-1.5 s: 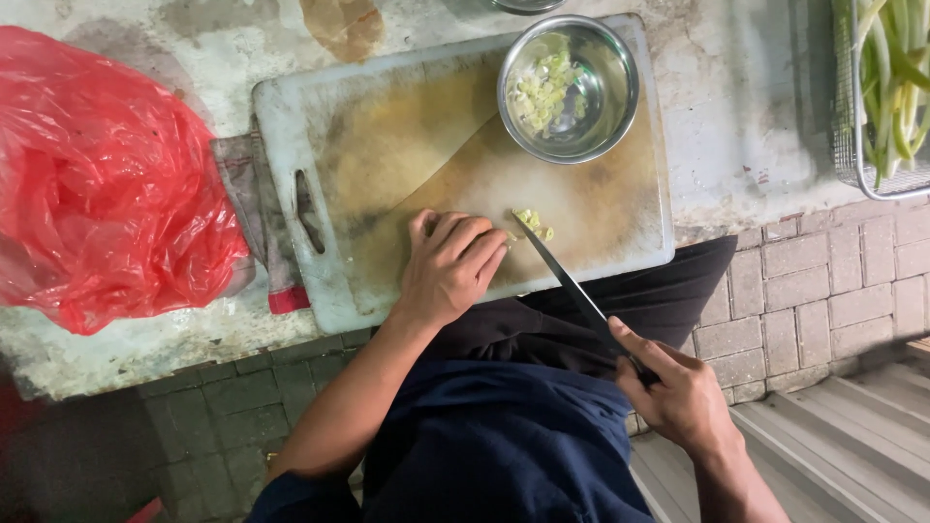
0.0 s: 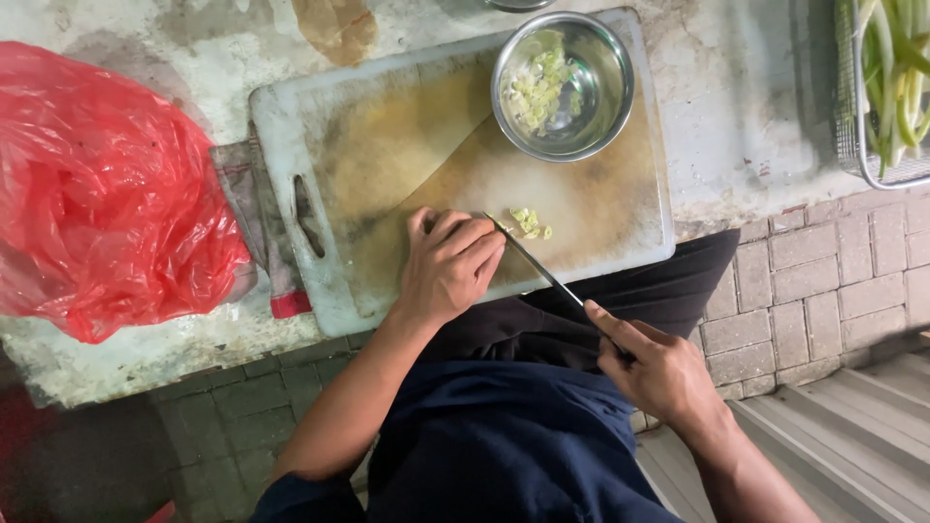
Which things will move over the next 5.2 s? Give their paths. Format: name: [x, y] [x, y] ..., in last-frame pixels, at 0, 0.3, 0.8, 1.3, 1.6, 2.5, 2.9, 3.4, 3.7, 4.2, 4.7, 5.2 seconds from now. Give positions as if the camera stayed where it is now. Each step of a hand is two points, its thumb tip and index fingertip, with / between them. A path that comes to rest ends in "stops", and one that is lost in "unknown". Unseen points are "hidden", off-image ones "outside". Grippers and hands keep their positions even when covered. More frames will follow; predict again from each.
kitchen knife with black handle: [561, 289] [584, 295] [572, 304] [569, 307] [560, 303] [577, 293] [573, 306] [559, 296] [563, 298] [571, 300] [567, 309] [561, 304]
left hand: [500, 235]/[498, 246] [486, 236]/[491, 238] [481, 231]/[487, 246] [481, 230]/[486, 248] [484, 229]/[485, 249] [483, 226]/[498, 247] [488, 228]/[492, 247] stops
right hand: [607, 344]/[589, 309] [623, 357]/[612, 315] [616, 366]/[601, 325] [615, 365]/[599, 326] [607, 366]/[590, 325] [618, 355]/[609, 314] [616, 365]/[604, 324] [600, 356]/[588, 313] [608, 359]/[593, 319] [614, 361]/[603, 321] [612, 367]/[597, 328] [607, 364]/[592, 324]

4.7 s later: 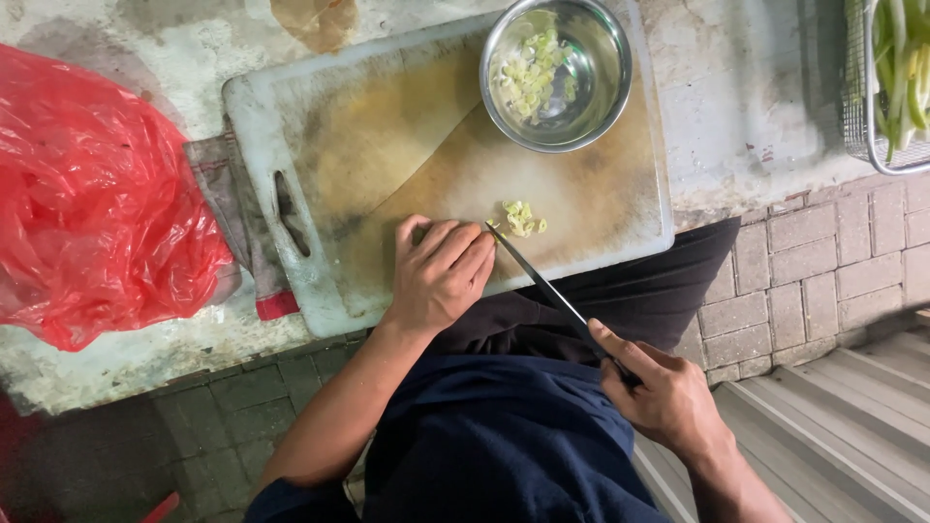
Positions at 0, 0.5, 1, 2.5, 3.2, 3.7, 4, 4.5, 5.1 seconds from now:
kitchen knife with black handle: [564, 305] [558, 299] [565, 307] [606, 313] [620, 270] [725, 181] [803, 158] [748, 226] [587, 300]
left hand: [485, 230]/[485, 244] [482, 227]/[483, 248] [484, 227]/[482, 249] [503, 226]/[533, 198] [544, 228]/[517, 243] [605, 122]/[592, 128] [559, 64]/[573, 59] [556, 82]/[513, 104] [510, 219]/[521, 194]
right hand: [610, 363]/[595, 325] [605, 360]/[590, 320] [609, 370]/[595, 328] [648, 353]/[632, 339] [655, 305]/[635, 293] [755, 236]/[737, 214] [851, 210]/[824, 187] [780, 294]/[790, 243] [610, 352]/[614, 304]

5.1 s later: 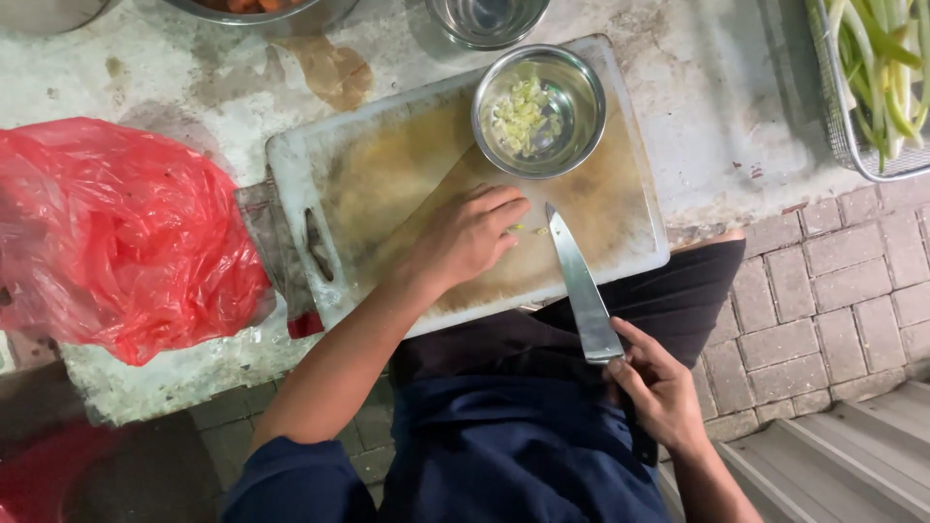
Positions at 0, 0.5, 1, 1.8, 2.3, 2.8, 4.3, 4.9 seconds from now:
kitchen knife with black handle: [590, 314] [562, 312] [585, 288] [625, 271] [565, 309] [545, 308] [547, 319] [546, 319]
left hand: [510, 239]/[517, 216] [522, 233]/[524, 224] [544, 180]/[542, 191] [497, 106]/[514, 114] [482, 258]/[475, 262] [478, 256]/[482, 266] stops
right hand: [615, 364]/[617, 318] [583, 355]/[580, 309] [601, 345]/[610, 291] [634, 335]/[654, 290] [596, 376]/[589, 323] [583, 375]/[572, 318] [597, 393]/[576, 340] [597, 387]/[576, 339]

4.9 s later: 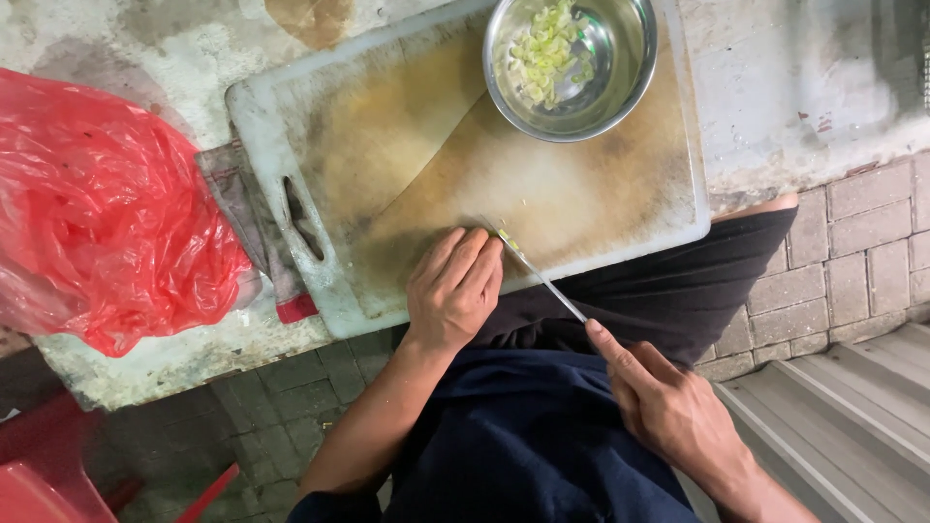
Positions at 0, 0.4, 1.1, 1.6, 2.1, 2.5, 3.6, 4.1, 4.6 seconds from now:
kitchen knife with black handle: [564, 299] [547, 282] [556, 288] [563, 298] [557, 287] [556, 292] [559, 276] [576, 312] [570, 307]
right hand: [618, 374]/[598, 324] [607, 355]/[581, 305] [615, 362]/[593, 313] [623, 375]/[600, 322] [616, 359]/[592, 309] [618, 362]/[592, 312] [615, 353]/[593, 300] [640, 393]/[615, 337] [635, 385]/[606, 329]

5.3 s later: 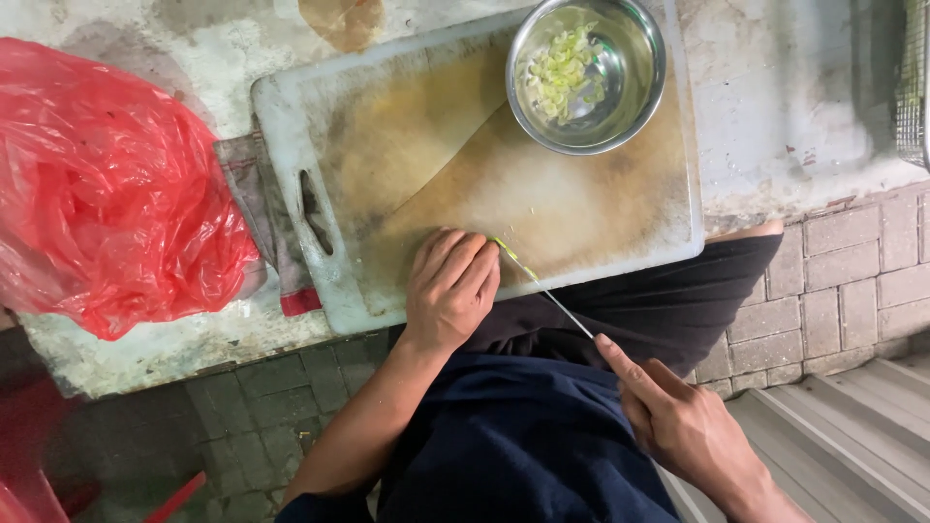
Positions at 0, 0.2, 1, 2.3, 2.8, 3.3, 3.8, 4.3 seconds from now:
kitchen knife with black handle: [571, 315] [558, 304] [546, 292] [529, 279] [548, 304] [565, 316] [558, 308] [548, 307]
right hand: [632, 395]/[607, 341] [614, 381]/[593, 326] [602, 367]/[579, 313] [579, 352]/[559, 298] [604, 379]/[581, 325] [627, 397]/[600, 339] [614, 385]/[591, 329] [602, 382]/[581, 328]

